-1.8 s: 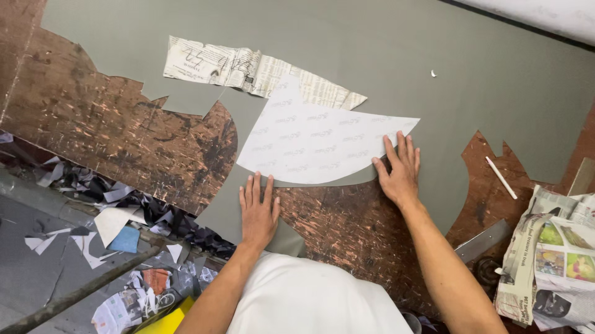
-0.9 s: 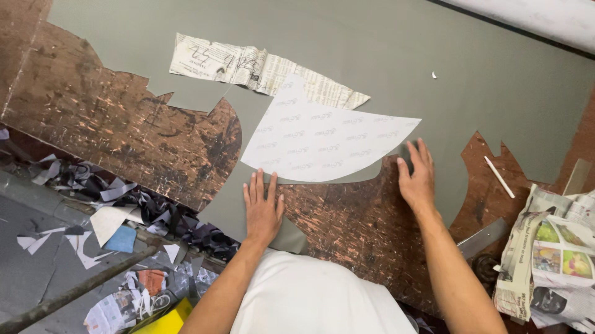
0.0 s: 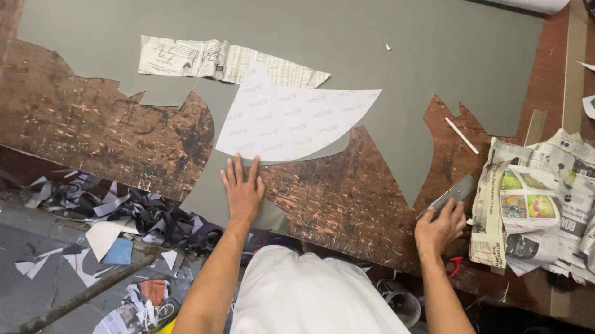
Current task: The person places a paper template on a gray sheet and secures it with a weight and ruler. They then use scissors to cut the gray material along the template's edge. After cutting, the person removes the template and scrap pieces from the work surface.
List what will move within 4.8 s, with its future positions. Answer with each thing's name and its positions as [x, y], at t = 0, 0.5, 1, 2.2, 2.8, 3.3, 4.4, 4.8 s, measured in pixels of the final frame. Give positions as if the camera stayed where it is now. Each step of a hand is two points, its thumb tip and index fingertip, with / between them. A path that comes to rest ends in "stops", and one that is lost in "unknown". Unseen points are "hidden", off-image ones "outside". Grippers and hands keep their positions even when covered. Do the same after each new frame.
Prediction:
newspaper pattern strip: [227, 63] [227, 63] [203, 42] [153, 25] [153, 25] [153, 25] [153, 25] hidden
round metal bearing weight: [462, 225] [390, 198] [324, 173] [303, 119] stops
flat metal ruler: [449, 197] [449, 197] [449, 197] [449, 197] [440, 204] [414, 195] [260, 127] [260, 127]
red and black scissors: [453, 265] [453, 265] [453, 265] [453, 265] [453, 265] [453, 265] [446, 274] [430, 260]
left hand: [260, 176]/[258, 153] [233, 155]/[234, 136] [178, 50]/[180, 31] [229, 146]/[231, 127] [187, 150]/[200, 140] [194, 156]/[195, 144] [239, 191]/[231, 169] [250, 188]/[240, 168]
right hand: [428, 204]/[452, 194] [395, 185]/[416, 176] [320, 169]/[340, 156] [390, 148]/[414, 149] [400, 191]/[414, 210] [374, 200]/[389, 190] [423, 250]/[437, 253] [393, 274]/[399, 252]

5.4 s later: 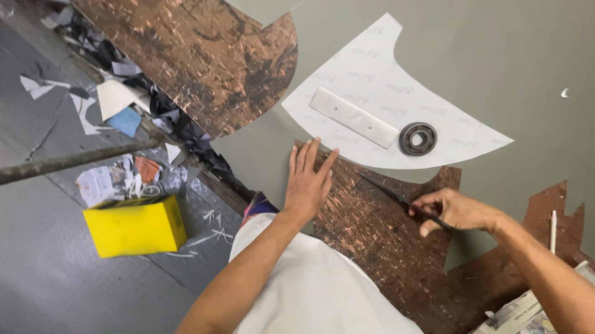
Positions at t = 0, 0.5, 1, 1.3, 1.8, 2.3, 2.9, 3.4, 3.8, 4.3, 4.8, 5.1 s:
red and black scissors: [406, 202] [395, 184] [381, 180] [376, 177] [364, 172] [366, 172] [363, 173] [364, 174] [356, 173] [346, 168] [340, 164] [337, 163]
left hand: [329, 174]/[336, 150] [330, 168]/[336, 143] [325, 165]/[319, 137] [318, 165]/[317, 136] [290, 147]/[295, 118] [290, 142]/[292, 120] [303, 144]/[291, 124] [304, 147]/[291, 125] [302, 148]/[287, 120] [290, 144]/[284, 121] [270, 143]/[277, 116] [267, 142]/[275, 111]
right hand: [419, 234]/[412, 217] [408, 211]/[404, 200] [387, 209]/[388, 198] [380, 205]/[381, 193] [364, 202]/[367, 191] [363, 204]/[367, 189] [358, 206]/[364, 190] [360, 208]/[368, 193] [350, 205]/[356, 191] [338, 200]/[345, 187] [327, 196]/[336, 185] [323, 192]/[332, 181]

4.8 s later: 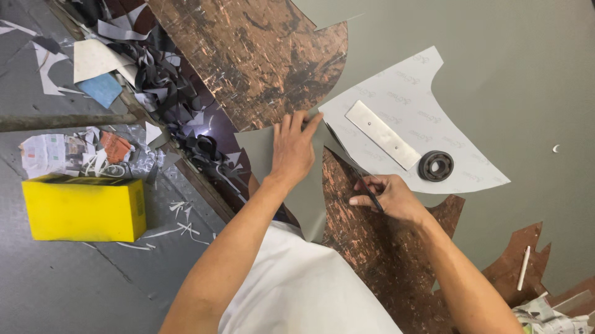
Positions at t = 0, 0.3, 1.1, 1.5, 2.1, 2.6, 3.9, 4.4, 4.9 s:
red and black scissors: [359, 174] [356, 173] [345, 159] [340, 161] [369, 226] [373, 260] [383, 274] stops
left hand: [305, 141]/[320, 115] [301, 139]/[319, 109] [302, 123]/[296, 91] [296, 135]/[287, 108] [62, 43]/outside [327, 131]/[334, 108] [322, 136]/[330, 113] [321, 137]/[327, 112] [321, 136]/[326, 110]
right hand: [353, 203]/[358, 194] [349, 200]/[355, 190] [334, 185]/[341, 179] [330, 190]/[337, 183] [352, 243]/[356, 238] [351, 267]/[355, 263] [364, 278]/[363, 276] stops

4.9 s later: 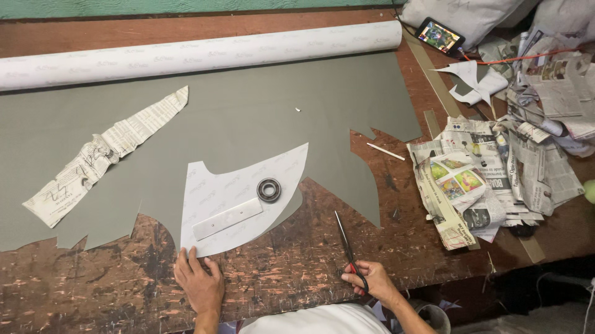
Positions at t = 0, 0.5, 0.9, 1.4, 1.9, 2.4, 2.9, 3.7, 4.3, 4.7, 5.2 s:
left hand: [208, 259]/[191, 247] [208, 258]/[190, 248] [207, 259]/[191, 253] [206, 260]/[192, 257] [204, 259]/[193, 260] [204, 260]/[194, 261] stops

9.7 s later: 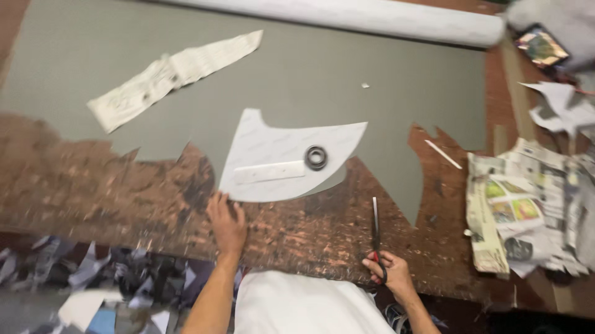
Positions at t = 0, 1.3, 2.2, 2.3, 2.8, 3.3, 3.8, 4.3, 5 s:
red and black scissors: [377, 245] [200, 239] [196, 236] [196, 236] [199, 224] [200, 207] [207, 190] [212, 185] [211, 166]
large gray sheet: [260, 83] [220, 98] [213, 104] [213, 104] [214, 101] [217, 95] [219, 88] [220, 86] [227, 80]
left hand: [236, 205]/[225, 193] [211, 201]/[211, 203] [210, 200]/[210, 203] [210, 201]/[209, 203] [206, 202]/[208, 204] [202, 201]/[204, 202] [199, 198]/[202, 200] stops
right hand: [365, 261]/[368, 259] [174, 257]/[185, 253] [168, 254]/[181, 254] [167, 254]/[180, 253] [170, 240]/[183, 240] [175, 221]/[187, 222] [182, 204]/[193, 204] [188, 199]/[198, 199] [191, 178]/[199, 181]

